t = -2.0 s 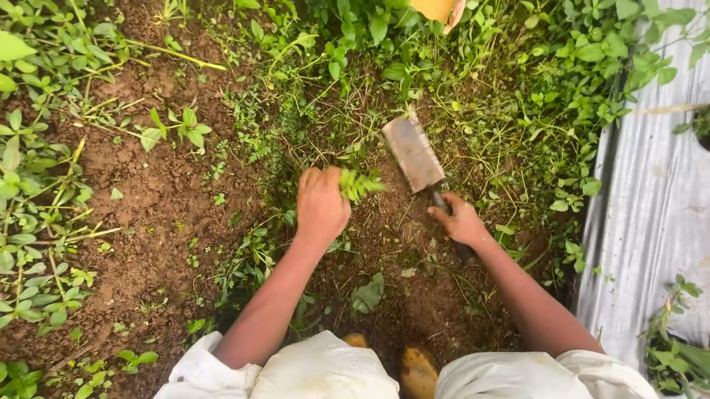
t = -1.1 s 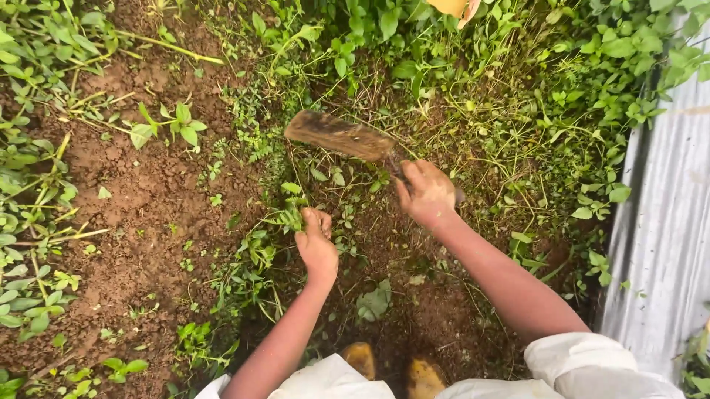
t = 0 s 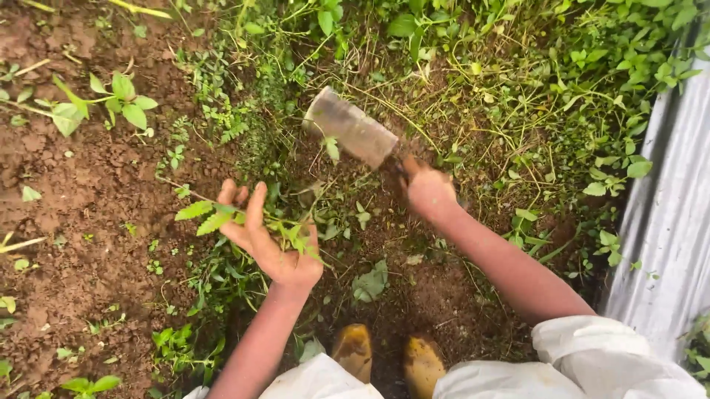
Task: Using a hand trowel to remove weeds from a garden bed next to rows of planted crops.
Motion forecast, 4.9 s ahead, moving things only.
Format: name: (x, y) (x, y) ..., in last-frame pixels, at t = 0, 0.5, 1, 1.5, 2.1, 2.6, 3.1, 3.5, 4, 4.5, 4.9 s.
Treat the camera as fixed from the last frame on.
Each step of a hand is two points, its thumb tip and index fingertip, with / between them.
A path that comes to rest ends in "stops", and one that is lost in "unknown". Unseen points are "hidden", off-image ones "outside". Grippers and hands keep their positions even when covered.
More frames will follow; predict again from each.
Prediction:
cleaver-like trowel with dark handle: (368, 140) (421, 150) (466, 135) (504, 123) (632, 129) (580, 161) (565, 149) (585, 130) (573, 159) (576, 194) (565, 206)
fern-like green weed sprig: (250, 219) (341, 191) (347, 197) (347, 197) (347, 197) (347, 197) (359, 185) (359, 169) (348, 178) (354, 181) (354, 181)
left hand: (303, 217)/(261, 189) (354, 212)/(329, 165) (353, 212)/(330, 168) (352, 212)/(332, 170) (348, 212)/(328, 170) (347, 212)/(328, 169) (360, 205)/(352, 168) (361, 194)/(343, 151) (344, 195)/(329, 160) (336, 194)/(325, 157) (335, 194)/(325, 159)
right hand: (393, 180)/(414, 187) (439, 196)/(453, 183) (469, 180)/(480, 192) (528, 174)/(538, 178) (587, 201)/(611, 187) (542, 207)/(563, 195) (533, 188)/(545, 177) (534, 171)/(547, 166) (528, 203)/(545, 191) (540, 245)/(551, 246) (530, 255)/(539, 248)

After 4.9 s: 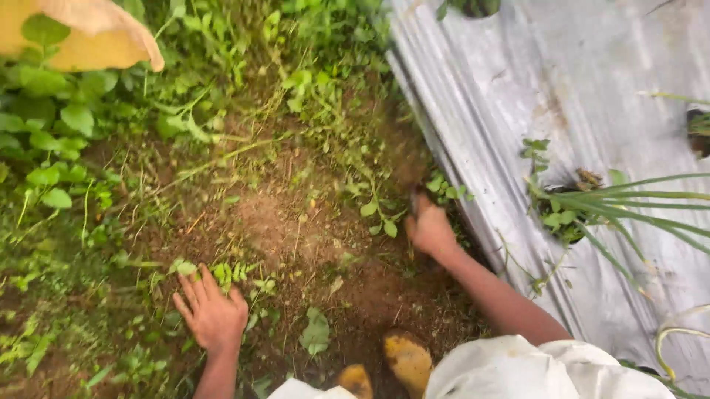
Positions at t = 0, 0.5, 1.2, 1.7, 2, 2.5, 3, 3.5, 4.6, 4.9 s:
cleaver-like trowel with dark handle: (408, 166) (440, 182) (373, 159) (362, 144) (337, 150) (338, 138) (348, 113) (333, 99) (330, 112) (312, 122)
bunch of cut leafy weeds: hidden hidden (321, 124) (321, 125) (297, 126) (301, 127) (292, 128) (282, 115) (277, 134) (269, 133)
right hand: (412, 221)/(417, 209) (431, 240)/(442, 226) (382, 204)/(382, 188) (364, 193)/(365, 186) (356, 198)/(360, 193) (356, 188)/(356, 183) (349, 160)/(350, 155) (338, 145)/(340, 139) (344, 165)/(344, 159) (327, 173)/(325, 169)

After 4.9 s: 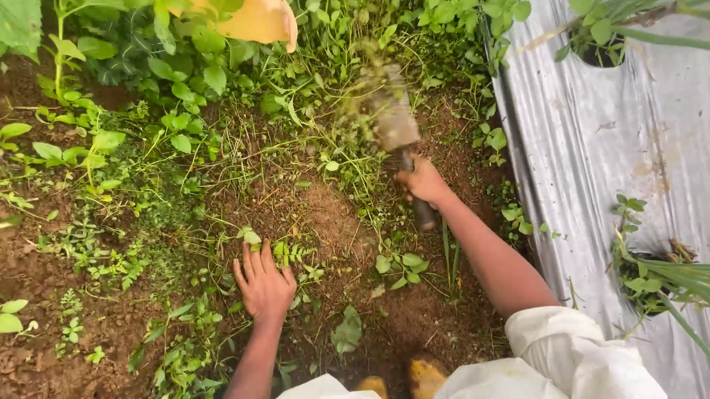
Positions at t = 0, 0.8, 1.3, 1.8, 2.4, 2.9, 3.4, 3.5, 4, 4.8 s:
cleaver-like trowel with dark handle: (397, 126) (495, 88) (458, 82) (448, 85) (422, 93) (411, 119) (400, 134) (389, 149) (398, 192) (380, 192)
fern-like green weed sprig: (286, 253) (286, 253) (286, 253) (286, 253) (286, 253) (286, 253) (286, 253) (286, 253) (296, 264) (317, 242)
bunch of cut leafy weeds: (355, 127) (354, 147) (354, 147) (354, 147) (354, 147) (362, 130) (360, 145) (348, 144) (355, 175) (340, 196)
left hand: (283, 265)/(267, 245) (282, 267)/(266, 244) (281, 266)/(265, 241) (281, 269)/(265, 245) (283, 263)/(266, 243) (286, 266)/(268, 246) (283, 262)/(268, 242) (288, 265)/(273, 246) (281, 267)/(276, 249) (330, 257)/(302, 230)
right hand: (398, 178)/(397, 174) (469, 137)/(478, 135) (447, 130)/(456, 123) (430, 136)/(440, 127) (415, 141)/(418, 134) (408, 166)/(408, 162) (410, 178)/(411, 172) (408, 193)/(408, 188) (418, 237)/(414, 230) (404, 232)/(403, 230)

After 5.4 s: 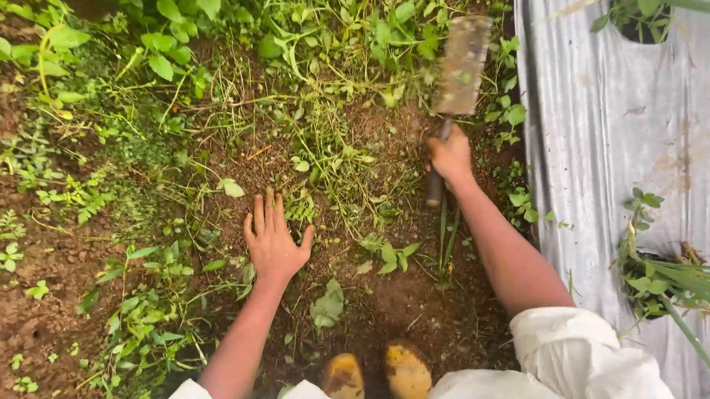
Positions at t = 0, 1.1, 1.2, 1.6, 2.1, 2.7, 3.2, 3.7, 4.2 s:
cleaver-like trowel with dark handle: (458, 89) (364, 128) (379, 118) (373, 120) (369, 120) (420, 122) (401, 178) (435, 179) (451, 162)
bunch of cut leafy weeds: (335, 161) (323, 142) (325, 144) (324, 153) (327, 153) (347, 158) (342, 162) stops
left hand: (312, 226)/(280, 196) (319, 229)/(290, 194) (318, 227)/(290, 192) (316, 229)/(285, 193) (298, 222)/(268, 192) (308, 184)/(284, 160) (333, 202)/(319, 172) (304, 188)/(305, 186) (324, 209)/(294, 183)
right hand: (430, 144)/(430, 140) (396, 175)/(400, 173) (409, 171)/(413, 168) (402, 167)/(404, 162) (382, 174)/(383, 168) (431, 184)/(438, 178) (416, 246)/(417, 232) (423, 242)/(428, 233) (425, 221)/(426, 214)

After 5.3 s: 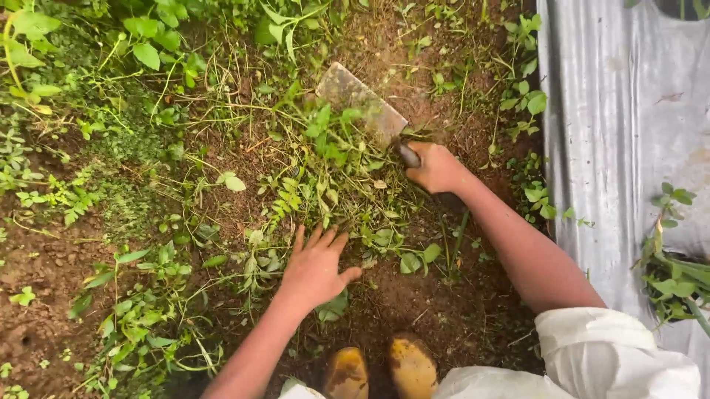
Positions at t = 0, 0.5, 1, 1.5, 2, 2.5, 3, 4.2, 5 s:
cleaver-like trowel with dark handle: (374, 115) (389, 82) (374, 179) (371, 229) (414, 214) (359, 193) (323, 149) (290, 155) (358, 116)
bunch of cut leafy weeds: (338, 166) (331, 177) (322, 192) (321, 241) (347, 214) (317, 224) (308, 235) (302, 239) (319, 239)
left hand: (367, 271)/(348, 238) (298, 213)/(300, 205) (243, 212)/(225, 192) (227, 204)/(210, 179) (296, 192)/(291, 179) (316, 253)/(315, 273) (325, 295)/(320, 290) (335, 282)/(338, 268) (316, 247)/(301, 225)
right hand: (413, 174)/(412, 167) (397, 154)/(397, 144) (412, 222)/(411, 217) (423, 268)/(414, 262) (423, 284)/(422, 273) (390, 245)/(393, 242) (361, 216)/(365, 206) (338, 210)/(340, 203) (385, 182)/(386, 176)

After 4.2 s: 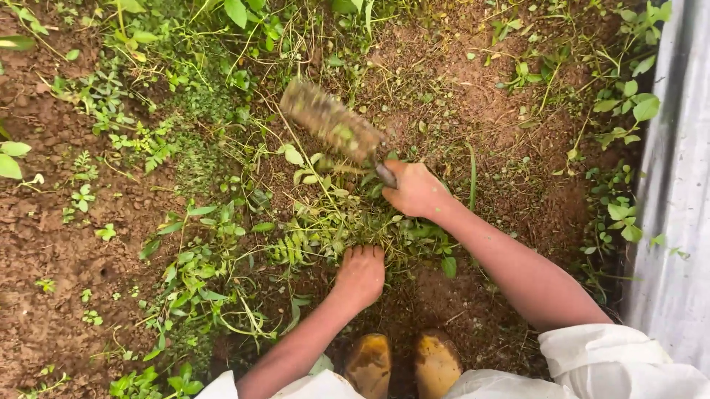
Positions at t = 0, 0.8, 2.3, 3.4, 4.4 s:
cleaver-like trowel with dark handle: (348, 134) (422, 103) (445, 173) (437, 141) (437, 132)
fern-like green weed sprig: (294, 246) (294, 246) (283, 297) (263, 301) hidden
bunch of cut leafy weeds: (355, 219) (376, 223) (378, 246) (345, 277) hidden
left hand: (372, 268)/(376, 255) (362, 230)/(350, 206) (391, 291)/(381, 256) (348, 286)/(364, 263) (310, 382)/(305, 363)
right hand: (388, 197)/(390, 190) (439, 176)/(441, 169) (455, 251)/(455, 240) (443, 206)/(443, 201) (439, 194)/(443, 184)

